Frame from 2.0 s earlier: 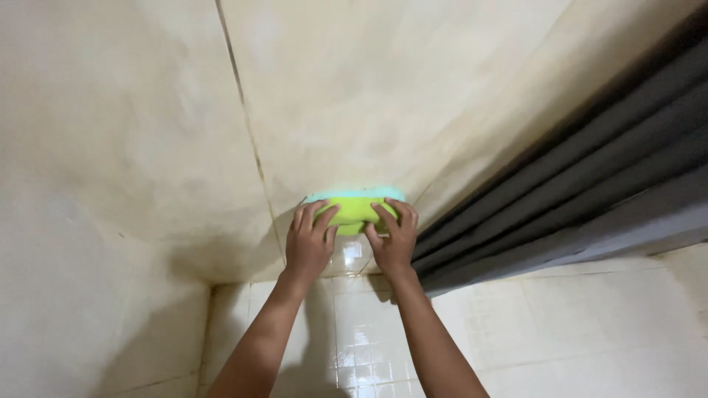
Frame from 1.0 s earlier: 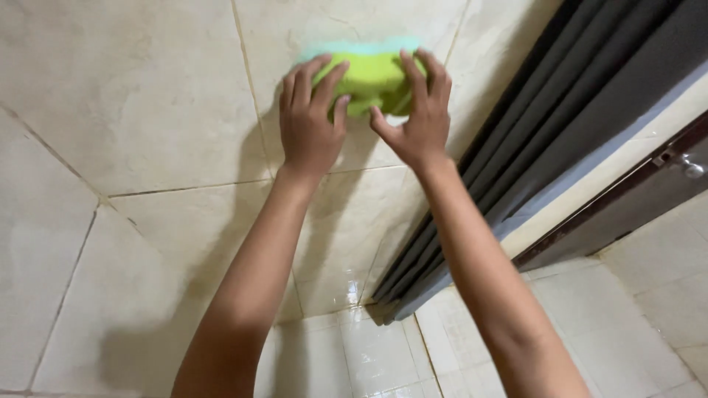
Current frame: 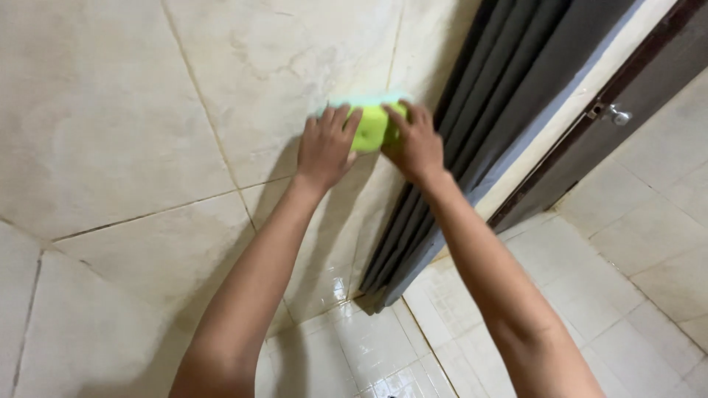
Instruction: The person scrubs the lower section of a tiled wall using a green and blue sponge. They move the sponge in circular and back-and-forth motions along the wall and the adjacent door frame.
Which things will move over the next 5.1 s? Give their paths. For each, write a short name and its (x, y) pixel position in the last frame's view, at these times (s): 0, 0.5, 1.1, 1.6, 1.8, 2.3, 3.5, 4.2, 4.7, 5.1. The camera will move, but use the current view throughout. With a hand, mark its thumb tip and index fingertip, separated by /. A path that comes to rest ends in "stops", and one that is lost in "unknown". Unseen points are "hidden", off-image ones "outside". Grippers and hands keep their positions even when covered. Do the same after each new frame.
green and blue sponge: (368, 123) (376, 89) (366, 153) (371, 92) (368, 113) (359, 172) (441, 254) (407, 231) (388, 196) (398, 160)
left hand: (354, 156)/(358, 111) (359, 117)/(364, 68) (350, 181)/(358, 142) (350, 129)/(361, 78) (345, 143)/(354, 101) (340, 195)/(348, 166) (424, 281)/(438, 246) (392, 257)/(399, 223) (372, 225)/(379, 191) (381, 192)/(394, 150)
right hand: (384, 147)/(383, 106) (386, 120)/(392, 68) (379, 171)/(379, 134) (384, 118)/(388, 71) (377, 139)/(382, 97) (370, 192)/(370, 158) (454, 275)/(466, 236) (425, 251)/(431, 212) (404, 219)/(412, 182) (411, 183)/(417, 142)

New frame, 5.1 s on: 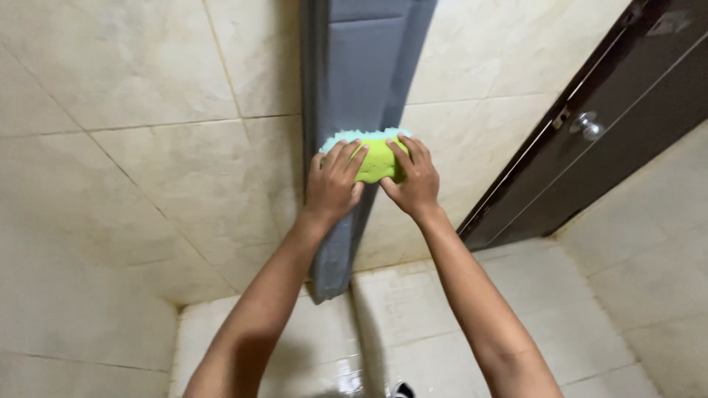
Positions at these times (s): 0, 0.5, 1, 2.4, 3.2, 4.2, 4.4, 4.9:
green and blue sponge: (372, 156) (377, 121) (371, 56) (383, 2) outside outside outside (428, 62)
left hand: (357, 182)/(367, 147) (365, 151)/(371, 108) (351, 90)/(365, 39) (362, 39)/outside (378, 5)/outside outside outside (406, 75)/(423, 51)
right hand: (385, 176)/(388, 142) (390, 140)/(393, 103) (387, 82)/(388, 36) (395, 34)/outside (413, 10)/outside (439, 17)/outside (451, 11)/outside (435, 88)/(441, 49)

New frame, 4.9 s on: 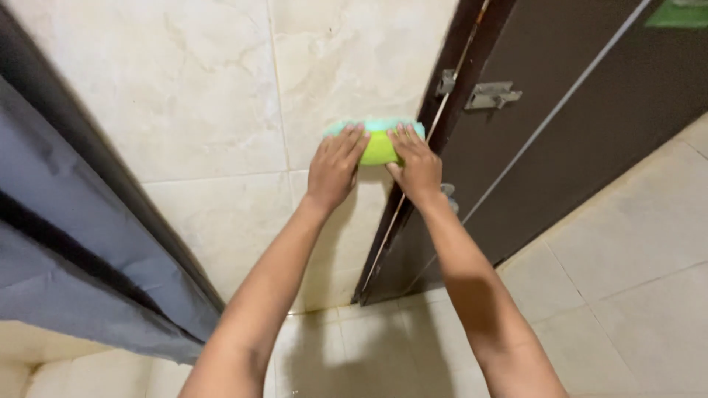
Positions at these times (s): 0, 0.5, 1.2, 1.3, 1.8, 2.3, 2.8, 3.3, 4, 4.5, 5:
green and blue sponge: (376, 143) (357, 61) (330, 170) (313, 157) (247, 161) (254, 187) (317, 180) (355, 170) (401, 203) (418, 153) (431, 192)
left hand: (353, 157)/(366, 134) (316, 91)/(339, 50) (310, 197)/(315, 168) (291, 179)/(297, 147) (230, 188)/(225, 154) (241, 218)/(234, 180) (300, 209)/(301, 175) (336, 199)/(341, 164) (379, 222)/(390, 197) (397, 178)/(408, 147) (411, 205)/(426, 185)
right hand: (390, 166)/(390, 130) (378, 99)/(377, 48) (346, 191)/(342, 159) (334, 182)/(328, 147) (273, 182)/(252, 148) (282, 208)/(262, 175) (340, 194)/(327, 167) (374, 187)/(366, 156) (413, 222)/(409, 192) (433, 175)/(433, 138) (436, 207)/(442, 179)

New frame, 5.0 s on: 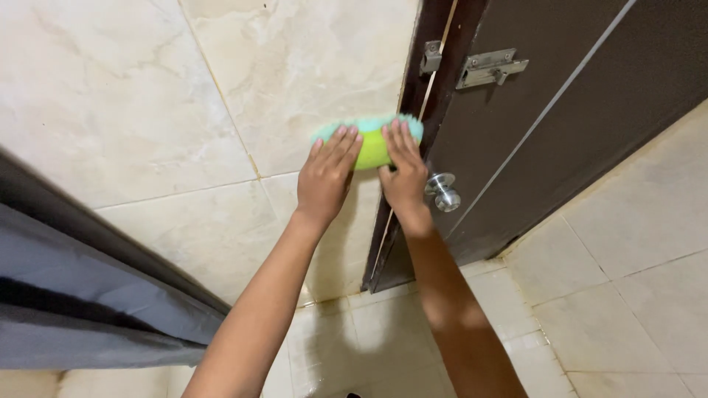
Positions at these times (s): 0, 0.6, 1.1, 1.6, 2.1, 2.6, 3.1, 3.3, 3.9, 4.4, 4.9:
green and blue sponge: (370, 144) (303, 167) (234, 184) (207, 234) (209, 205) (258, 171) (289, 178) (301, 198) (294, 208) (244, 195) (207, 207)
left hand: (345, 162)/(358, 136) (284, 196)/(285, 162) (221, 219)/(206, 183) (196, 254)/(189, 229) (196, 233)/(184, 200) (248, 207)/(233, 170) (274, 209)/(270, 174) (285, 224)/(284, 190) (277, 233)/(278, 199) (223, 221)/(221, 187) (189, 230)/(182, 200)
right hand: (383, 159)/(384, 126) (325, 188)/(317, 153) (265, 202)/(245, 175) (235, 246)/(210, 225) (239, 224)/(215, 196) (287, 188)/(266, 158) (313, 195)/(299, 163) (322, 211)/(311, 187) (320, 223)/(308, 195) (271, 217)/(259, 182) (237, 224)/(216, 191)

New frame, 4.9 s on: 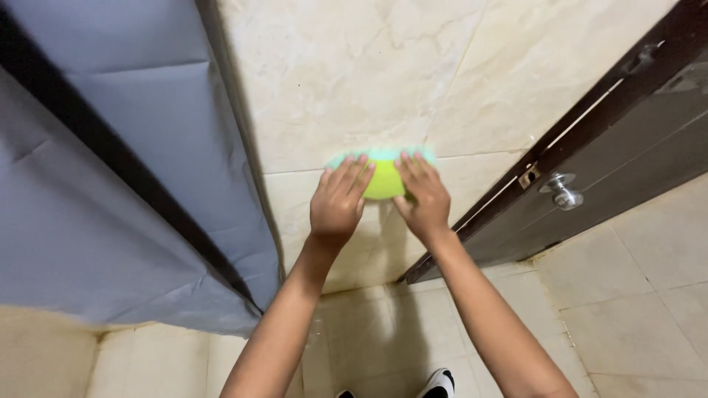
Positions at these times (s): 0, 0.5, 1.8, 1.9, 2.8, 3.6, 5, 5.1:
green and blue sponge: (382, 175) (357, 153) (399, 139) (397, 141) (486, 91) (448, 123) (425, 186) (428, 179)
left hand: (360, 194)/(371, 164) (331, 180)/(341, 144) (376, 165)/(390, 128) (377, 164)/(390, 127) (460, 120)/(490, 76) (427, 144)/(445, 111) (404, 205)/(418, 176) (408, 203)/(421, 172)
right hand: (396, 194)/(395, 160) (377, 173)/(374, 139) (410, 161)/(412, 127) (408, 163)/(409, 130) (483, 112)/(501, 76) (455, 144)/(457, 115) (437, 199)/(438, 180) (437, 191)/(442, 170)

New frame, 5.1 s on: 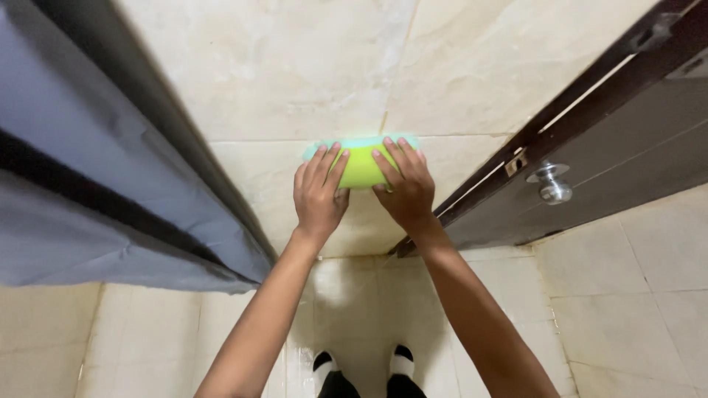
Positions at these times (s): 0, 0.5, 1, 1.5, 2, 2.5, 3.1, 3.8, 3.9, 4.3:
green and blue sponge: (361, 163) (382, 161) (376, 182) (371, 160) (378, 99) (394, 76) (410, 39) (369, 164) (363, 180) (355, 211)
left hand: (340, 188)/(347, 154) (358, 181)/(372, 147) (353, 199)/(365, 170) (348, 178)/(362, 147) (351, 126)/(369, 83) (358, 104)/(380, 56) (372, 69)/(399, 9) (349, 181)/(361, 149) (342, 201)/(352, 172) (339, 227)/(344, 202)
right hand: (376, 177)/(374, 153) (396, 178)/(398, 157) (389, 202)/(388, 179) (381, 184)/(382, 156) (391, 131)/(398, 92) (403, 110)/(410, 65) (424, 75)/(437, 20) (380, 184)/(380, 156) (374, 202)/(373, 174) (371, 221)/(367, 206)

